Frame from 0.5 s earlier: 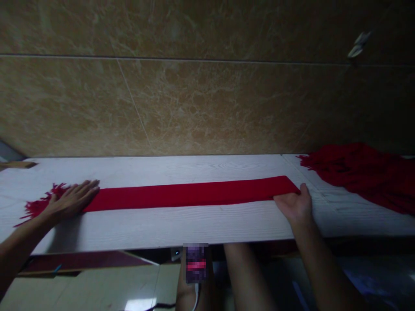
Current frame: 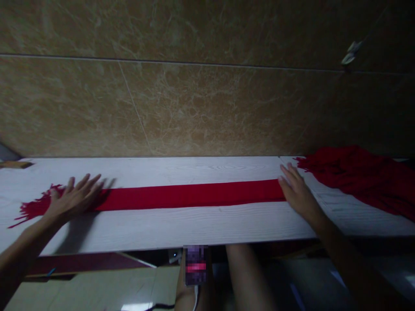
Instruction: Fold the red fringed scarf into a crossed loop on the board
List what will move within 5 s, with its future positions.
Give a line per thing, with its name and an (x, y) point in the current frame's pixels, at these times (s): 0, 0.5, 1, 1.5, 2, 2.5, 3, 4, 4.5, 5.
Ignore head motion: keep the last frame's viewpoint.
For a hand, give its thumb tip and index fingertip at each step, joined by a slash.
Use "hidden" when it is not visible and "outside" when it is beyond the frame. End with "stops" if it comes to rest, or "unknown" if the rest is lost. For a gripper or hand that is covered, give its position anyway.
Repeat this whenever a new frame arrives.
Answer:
red fringed scarf: (180, 196) (180, 195) (182, 196) (187, 196) stops
right hand: (280, 182)/(278, 169) (262, 185)/(261, 176) (263, 188)/(261, 179) (264, 187)/(261, 178) (260, 186)/(257, 177) (253, 192)/(250, 181) stops

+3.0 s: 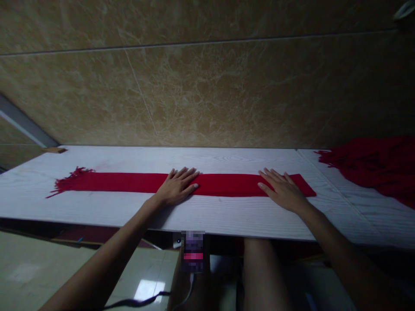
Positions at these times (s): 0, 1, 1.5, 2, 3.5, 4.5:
left hand: (198, 185)/(199, 173) (198, 185)/(199, 172) (198, 185)/(199, 172) (198, 184)/(199, 173) (199, 185)/(199, 173) (238, 190)/(235, 174)
right hand: (259, 184)/(257, 173) (259, 184)/(256, 173) (259, 184)/(258, 173) (259, 184)/(257, 173) (259, 184)/(257, 174) (275, 185)/(272, 172)

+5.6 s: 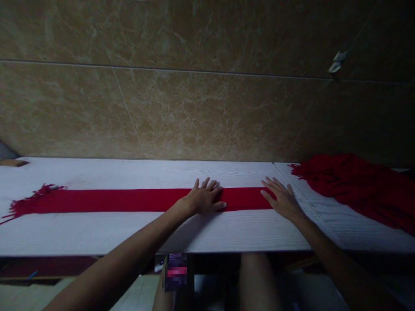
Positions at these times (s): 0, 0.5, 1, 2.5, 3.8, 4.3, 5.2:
red fringed scarf: (169, 200) (160, 194) (161, 197) (169, 200) stops
left hand: (228, 203)/(224, 186) (238, 203)/(236, 187) (234, 205)/(237, 199) (234, 207)/(234, 208) (234, 200)/(230, 200) stops

